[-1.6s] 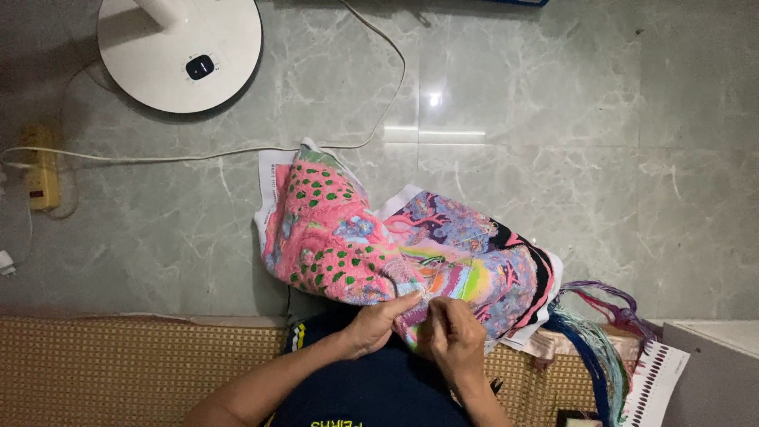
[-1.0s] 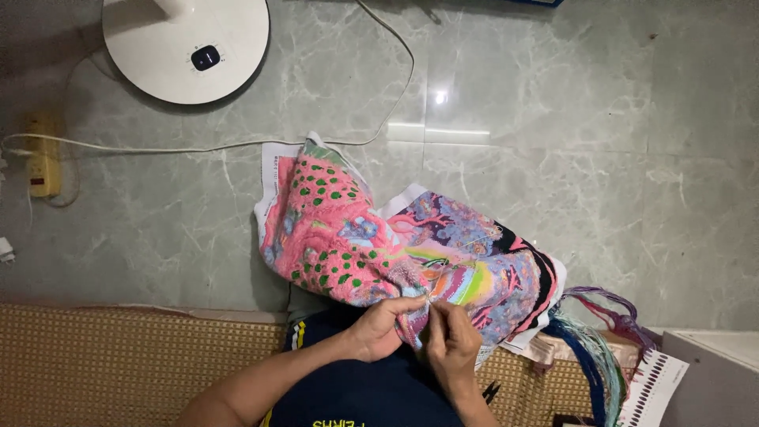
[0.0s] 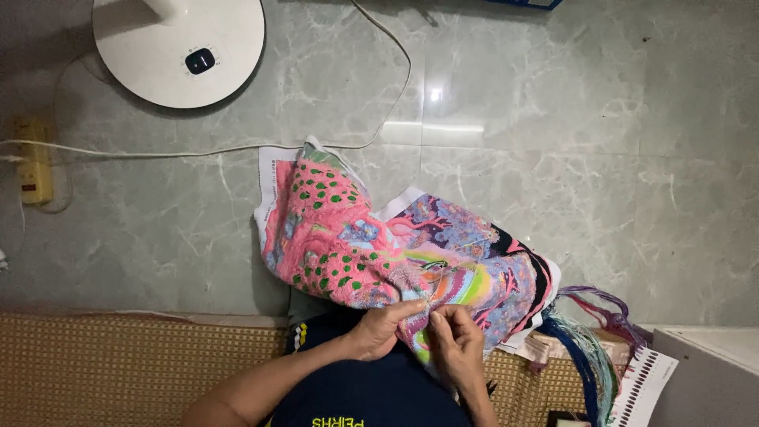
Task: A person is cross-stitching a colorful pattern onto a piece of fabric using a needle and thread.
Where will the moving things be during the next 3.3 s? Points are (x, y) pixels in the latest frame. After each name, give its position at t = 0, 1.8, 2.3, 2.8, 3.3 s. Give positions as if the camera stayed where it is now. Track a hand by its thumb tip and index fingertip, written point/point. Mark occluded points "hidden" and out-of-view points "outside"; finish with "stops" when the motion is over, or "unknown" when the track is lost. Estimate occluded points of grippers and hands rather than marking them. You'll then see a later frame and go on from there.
needle with white thread: (431, 311) hidden (436, 300) (449, 306) (463, 313)

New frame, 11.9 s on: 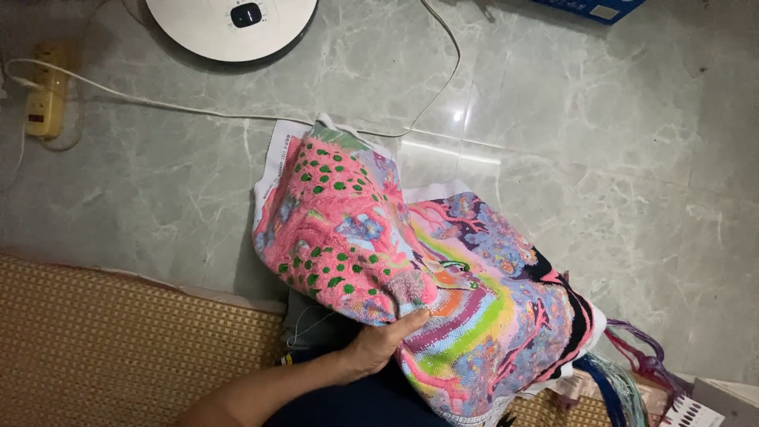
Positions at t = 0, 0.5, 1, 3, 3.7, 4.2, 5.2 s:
needle with white thread: hidden hidden hidden hidden (461, 297) (446, 325) (436, 320)
left hand: (424, 317)/(434, 300) (428, 327)/(440, 307) (428, 330)/(436, 321) (399, 342)/(412, 314) (421, 323)/(437, 319) (423, 325)/(435, 318) (422, 325)/(431, 308)

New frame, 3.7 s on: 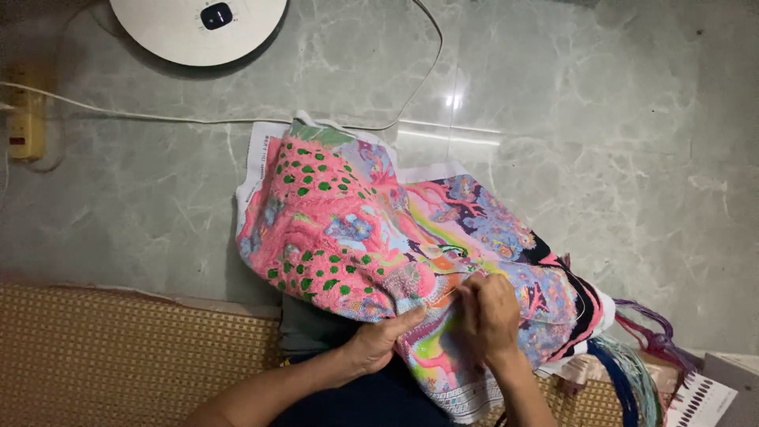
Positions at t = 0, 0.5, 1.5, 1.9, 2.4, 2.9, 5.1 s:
needle with white thread: (457, 287) (444, 316) (432, 312) (429, 310) (430, 311) (431, 311) (561, 366)
left hand: (419, 315)/(435, 310) (421, 317)/(434, 310) (419, 317)/(428, 300) (420, 319)/(428, 313) (416, 319)/(429, 315) (421, 317)/(431, 302) (424, 333)/(436, 314)
right hand: (461, 286)/(465, 285) (451, 329)/(449, 318) (446, 336)/(436, 309) (438, 339)/(435, 308) (442, 324)/(436, 312) (438, 321)/(436, 315) (539, 388)/(555, 350)

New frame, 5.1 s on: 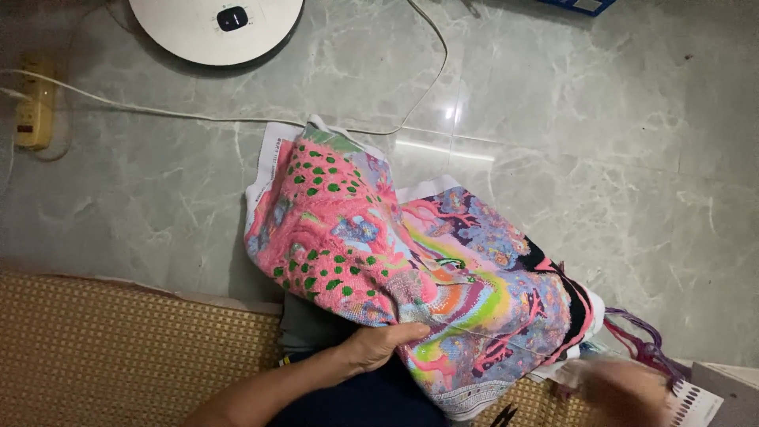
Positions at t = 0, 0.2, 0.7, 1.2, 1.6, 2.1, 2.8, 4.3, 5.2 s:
needle with white thread: (557, 368) (454, 322) (439, 319) (437, 317) (435, 314) (432, 315) (444, 320) hidden (443, 318)
right hand: (535, 389)/(553, 352) (470, 336)/(460, 321) (448, 334)/(445, 316) (447, 334)/(441, 316) (437, 334)/(437, 313) (445, 328)/(438, 316) (448, 323)/(448, 324) unknown

